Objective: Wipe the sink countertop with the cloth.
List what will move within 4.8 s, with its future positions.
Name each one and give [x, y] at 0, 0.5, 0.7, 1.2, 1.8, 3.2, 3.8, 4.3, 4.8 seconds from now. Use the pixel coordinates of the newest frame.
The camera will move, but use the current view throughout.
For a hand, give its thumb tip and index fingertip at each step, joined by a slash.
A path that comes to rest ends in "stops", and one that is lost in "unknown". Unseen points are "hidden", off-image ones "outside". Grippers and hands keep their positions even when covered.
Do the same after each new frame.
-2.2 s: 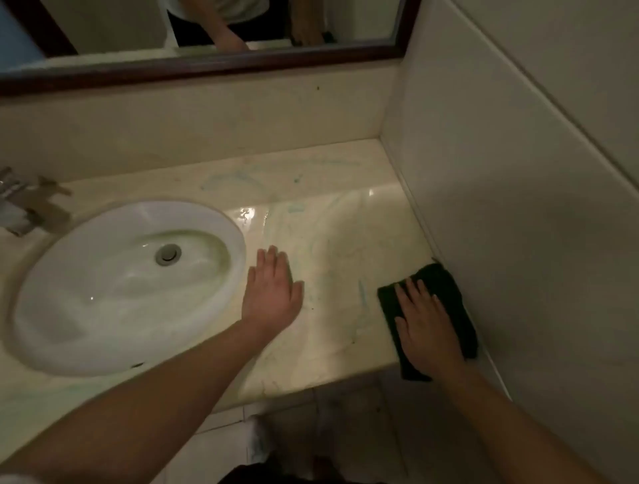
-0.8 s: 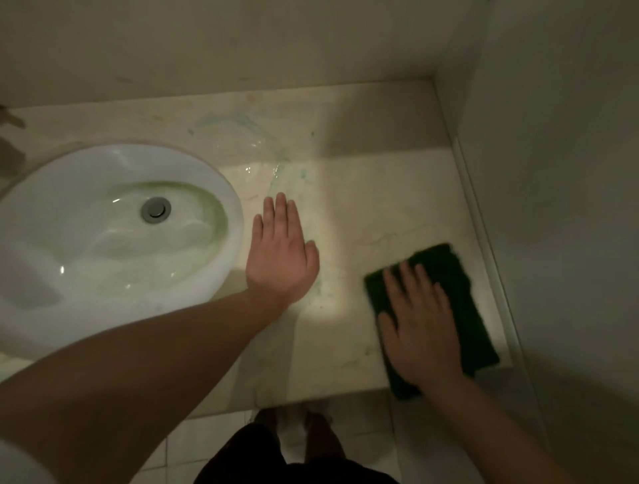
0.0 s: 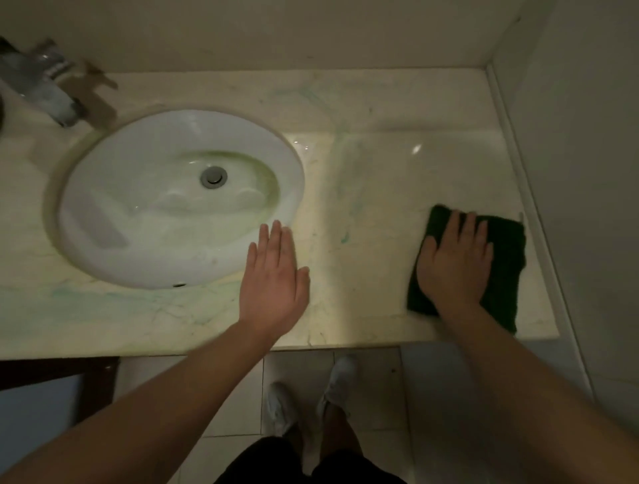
dark green cloth: [467, 267] [337, 233] [335, 314] [345, 299] [417, 186] [363, 131] [396, 123] [334, 227] [360, 297]
left hand: [299, 268]/[282, 230] [270, 276]/[256, 239] [266, 278]/[254, 240] [266, 280]/[254, 243] [276, 148]/[262, 121] [223, 97]/[218, 81] [224, 98]/[218, 77] [319, 172]/[316, 135] [404, 295]/[387, 253]
right hand: [433, 240]/[459, 218] [290, 227]/[300, 196] [290, 319]/[306, 280] [305, 285]/[326, 251] [384, 162]/[411, 142] [338, 107]/[375, 105] [375, 99]/[408, 92] [367, 198]/[378, 173] [413, 245]/[420, 218]

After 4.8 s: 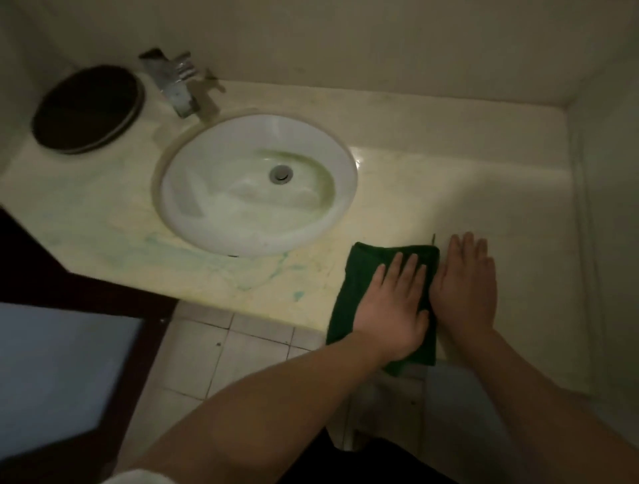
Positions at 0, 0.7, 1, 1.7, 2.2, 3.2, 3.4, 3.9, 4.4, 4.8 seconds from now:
dark green cloth: [384, 302] [224, 285] [275, 285] [169, 268] [103, 246] [29, 220] [23, 205] [95, 191] [129, 221] [61, 208]
left hand: [426, 310]/[419, 267] [256, 279]/[250, 247] [302, 286]/[304, 250] [198, 269]/[197, 234] [122, 251]/[130, 215] [39, 215]/[20, 196] [35, 196]/[8, 182] [114, 179]/[97, 161] [150, 214]/[158, 188] [80, 203]/[75, 178]
right hand: [446, 265]/[461, 243] [397, 280]/[422, 251] [320, 254]/[339, 232] [254, 270]/[287, 248] [154, 253]/[184, 232] [110, 231]/[142, 211] [106, 229]/[140, 210] [149, 238]/[181, 221] stops

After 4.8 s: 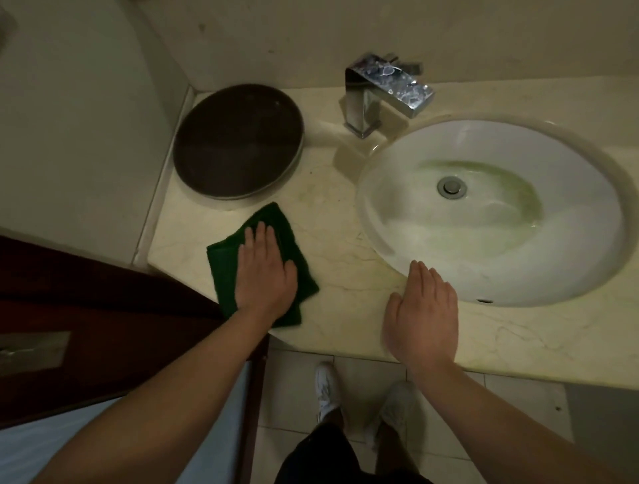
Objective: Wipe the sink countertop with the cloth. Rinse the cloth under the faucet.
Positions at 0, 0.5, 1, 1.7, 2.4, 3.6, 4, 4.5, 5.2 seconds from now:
dark green cloth: [261, 267] [332, 186] [294, 231] [345, 299] [255, 258] [626, 336] outside [603, 241] [523, 107]
left hand: [285, 259]/[264, 228] [360, 197]/[341, 158] [319, 227]/[298, 196] [359, 304]/[369, 266] [189, 251]/[196, 236] [376, 273]/[356, 235] [402, 269]/[378, 236] [580, 220]/[587, 216] [538, 137]/[521, 74]
right hand: [402, 296]/[420, 268] [401, 295]/[416, 270] [402, 296]/[418, 271] [413, 302]/[422, 264] [215, 268]/[228, 231] [608, 315]/outside outside outside/[605, 209] [540, 54]/[529, 48]

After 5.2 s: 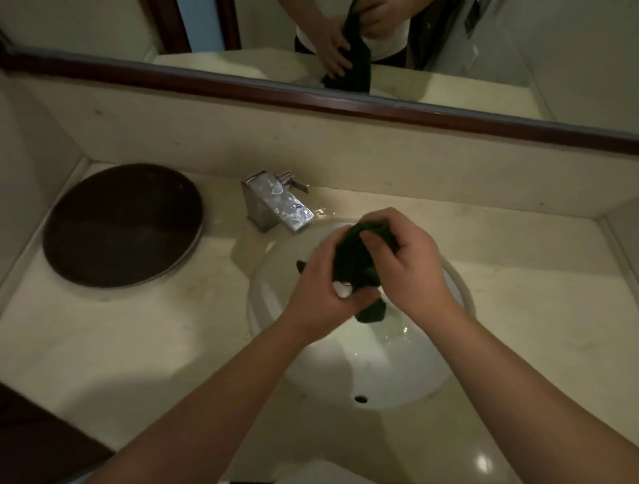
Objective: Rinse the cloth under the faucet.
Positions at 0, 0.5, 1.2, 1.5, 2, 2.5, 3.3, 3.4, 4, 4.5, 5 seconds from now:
dark green cloth: [359, 264] [350, 252] [328, 272] [309, 263] [318, 252] [316, 258] [314, 261] [311, 260] [311, 258] [302, 254] [312, 255]
left hand: [376, 284]/[362, 234] [369, 299]/[351, 227] [308, 239]/[327, 225] [293, 225]/[302, 230] [289, 222]/[309, 220] [297, 227]/[306, 226] [289, 220]/[298, 225] [294, 222]/[298, 228] [291, 208]/[295, 214] [289, 225]/[293, 227] [301, 232]/[302, 233]
right hand: [367, 230]/[355, 229] [349, 219]/[334, 218] [365, 274]/[351, 275] [346, 228]/[342, 230] [299, 174]/[293, 173] [317, 239]/[298, 246] [327, 228]/[329, 247] [317, 234]/[321, 235] [322, 241]/[306, 253] [307, 238]/[297, 242] [328, 236]/[318, 243]

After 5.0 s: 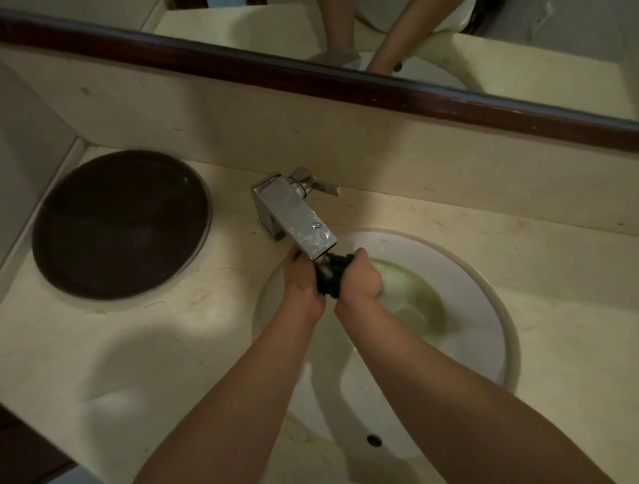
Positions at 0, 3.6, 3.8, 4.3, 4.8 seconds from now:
dark green cloth: [332, 273] [338, 275] [336, 274] [347, 279] [340, 274]
left hand: [321, 246]/[323, 246] [318, 240]/[323, 253] [315, 238]/[326, 242] [315, 239]/[332, 245] [312, 233]/[326, 241]
right hand: [352, 252]/[340, 260] [348, 260]/[340, 264] [355, 259]/[346, 264] [348, 183]/[335, 177] [340, 187]/[331, 192]

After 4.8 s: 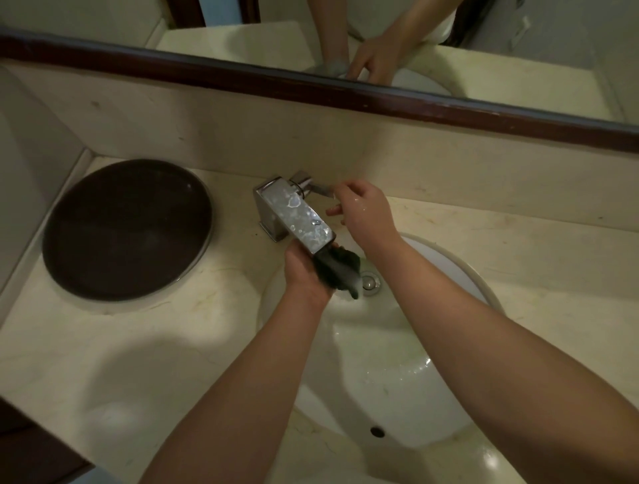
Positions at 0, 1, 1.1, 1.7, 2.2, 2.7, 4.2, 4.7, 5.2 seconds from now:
dark green cloth: [338, 269] [381, 319] [383, 317] [380, 294] [396, 304] [393, 345] [419, 336] [459, 385] hidden
chrome faucet lever handle: [321, 190] [325, 203] stops
left hand: [311, 232]/[325, 239] [399, 262]/[382, 281] [396, 258]/[380, 277] [359, 260]/[377, 262] [398, 257]/[395, 268] [404, 313]/[429, 293] [396, 332]/[400, 322] [498, 363]/[525, 325] [405, 298]/[409, 282]
right hand: [336, 187]/[328, 192] [367, 340]/[365, 331] [365, 340]/[363, 336] [386, 315]/[394, 326] [389, 336]/[394, 335] [399, 369]/[428, 359] [403, 341]/[403, 350] unknown

